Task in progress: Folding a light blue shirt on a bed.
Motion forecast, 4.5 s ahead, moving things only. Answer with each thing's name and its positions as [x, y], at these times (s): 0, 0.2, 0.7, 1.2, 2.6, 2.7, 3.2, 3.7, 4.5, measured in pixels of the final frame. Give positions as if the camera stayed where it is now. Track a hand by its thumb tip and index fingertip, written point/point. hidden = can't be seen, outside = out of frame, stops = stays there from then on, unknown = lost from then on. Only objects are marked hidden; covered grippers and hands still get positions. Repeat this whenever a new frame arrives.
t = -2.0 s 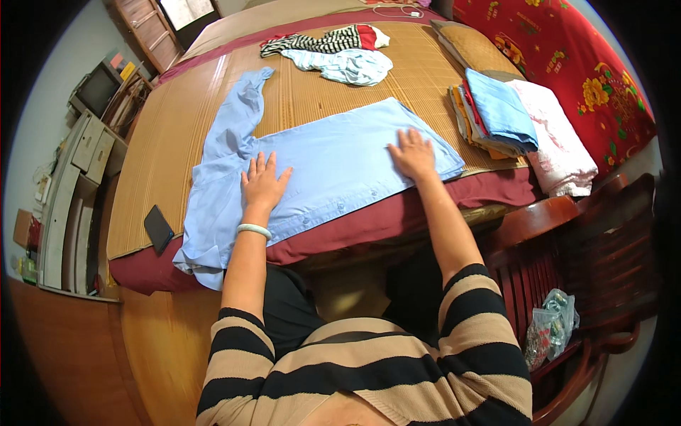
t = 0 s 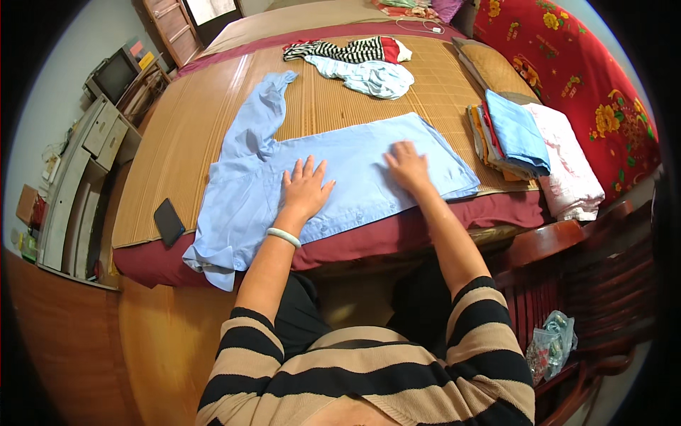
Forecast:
right hand: [393, 158]/[406, 144] [330, 179]/[331, 158] [406, 140]/[423, 131] [348, 182]/[352, 158] [423, 154]/[436, 144] [417, 156]/[430, 144] [356, 181]/[356, 160] [422, 153]/[435, 143] [386, 160]/[398, 142]

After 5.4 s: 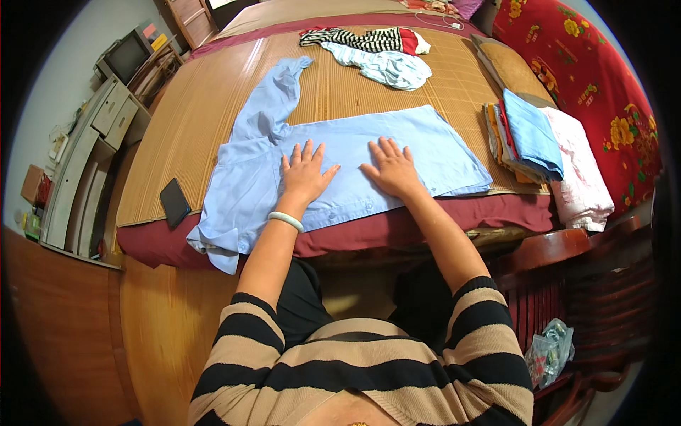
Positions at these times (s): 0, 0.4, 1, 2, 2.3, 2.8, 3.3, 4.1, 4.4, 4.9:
left hand: [337, 168]/[320, 145] [321, 162]/[302, 142] [336, 164]/[322, 143] [332, 167]/[313, 145] unknown
right hand: [365, 166]/[375, 142] [425, 148]/[442, 136] [355, 159]/[364, 138] [436, 124]/[405, 122] [438, 129]/[397, 121] [423, 123]/[426, 147] [360, 170]/[364, 154] [430, 149]/[448, 138] [352, 160]/[356, 138] [408, 131]/[425, 122]

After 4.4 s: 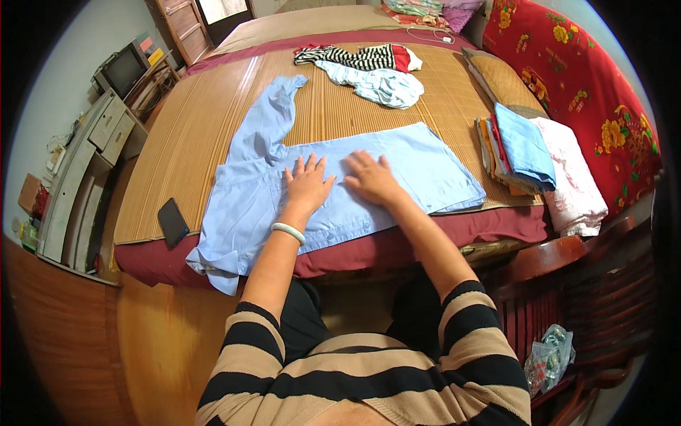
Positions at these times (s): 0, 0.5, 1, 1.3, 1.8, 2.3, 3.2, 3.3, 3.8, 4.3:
left hand: [333, 179]/[319, 158] [287, 176]/[267, 161] [325, 186]/[309, 166] [312, 188]/[295, 167] [301, 183]/[281, 166] [333, 188]/[318, 164] [346, 196]/[339, 171] [342, 193]/[333, 169] [302, 180]/[282, 164] [345, 197]/[336, 173]
right hand: [349, 180]/[352, 158] [403, 149]/[419, 139] [340, 196]/[346, 172] [389, 179]/[401, 159] [417, 176]/[433, 161] [378, 184]/[385, 162] [355, 202]/[355, 177] [367, 191]/[369, 168] [423, 170]/[436, 156] [357, 196]/[357, 172]

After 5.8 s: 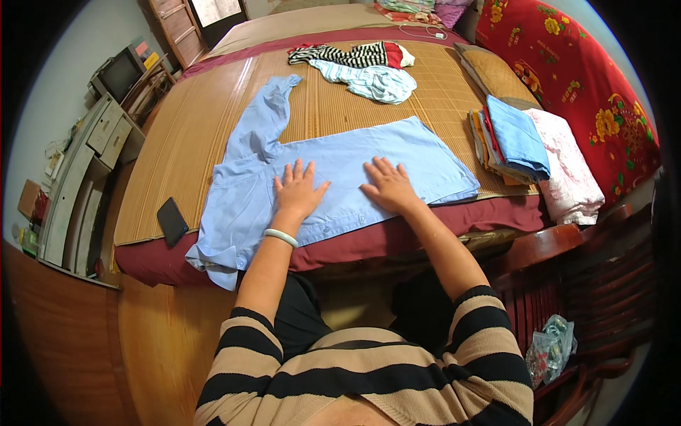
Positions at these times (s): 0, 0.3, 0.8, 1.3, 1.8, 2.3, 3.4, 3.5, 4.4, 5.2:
left hand: [326, 185]/[309, 163] [287, 179]/[265, 165] [311, 178]/[289, 159] [314, 181]/[297, 161] [292, 176]/[269, 161] [316, 183]/[298, 163] unknown
right hand: [364, 187]/[369, 163] [417, 166]/[431, 151] [382, 173]/[392, 154] [389, 160]/[398, 143] [410, 158]/[426, 144] [361, 177]/[368, 155] [352, 172]/[355, 151] [362, 159]/[367, 141] [336, 173]/[339, 153] [405, 133]/[423, 122]

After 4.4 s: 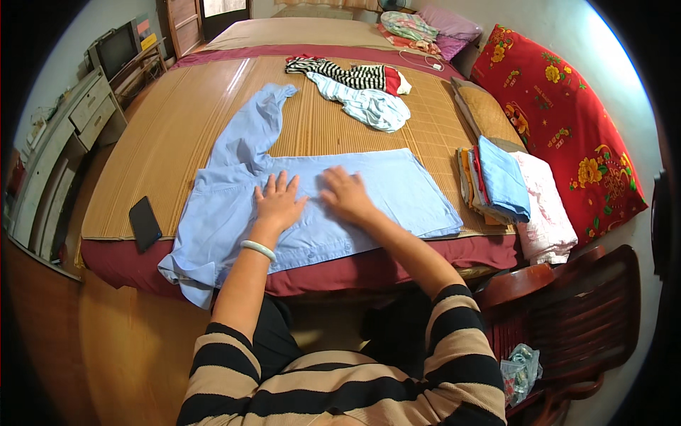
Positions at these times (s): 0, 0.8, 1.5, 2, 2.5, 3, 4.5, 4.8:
right hand: [325, 195]/[329, 174] [397, 162]/[415, 153] [319, 176]/[325, 156] [409, 181]/[421, 169] [348, 202]/[354, 181] [388, 200]/[399, 183] [418, 193]/[432, 181] [402, 191]/[416, 177]

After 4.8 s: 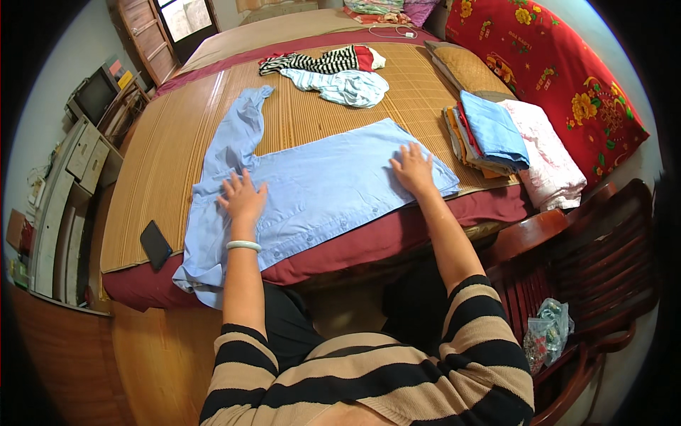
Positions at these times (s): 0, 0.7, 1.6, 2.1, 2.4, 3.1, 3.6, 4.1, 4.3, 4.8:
left hand: [265, 185]/[241, 173] [234, 194]/[211, 187] [303, 196]/[289, 174] [251, 189]/[228, 180] [280, 189]/[259, 173] unknown
right hand: [389, 162]/[401, 146] [388, 161]/[400, 146] [355, 177]/[360, 157] [406, 160]/[420, 148] [359, 174]/[367, 154] [391, 163]/[404, 148] [396, 162]/[411, 149] [335, 184]/[336, 161] [370, 162]/[379, 145] [382, 169]/[395, 155]

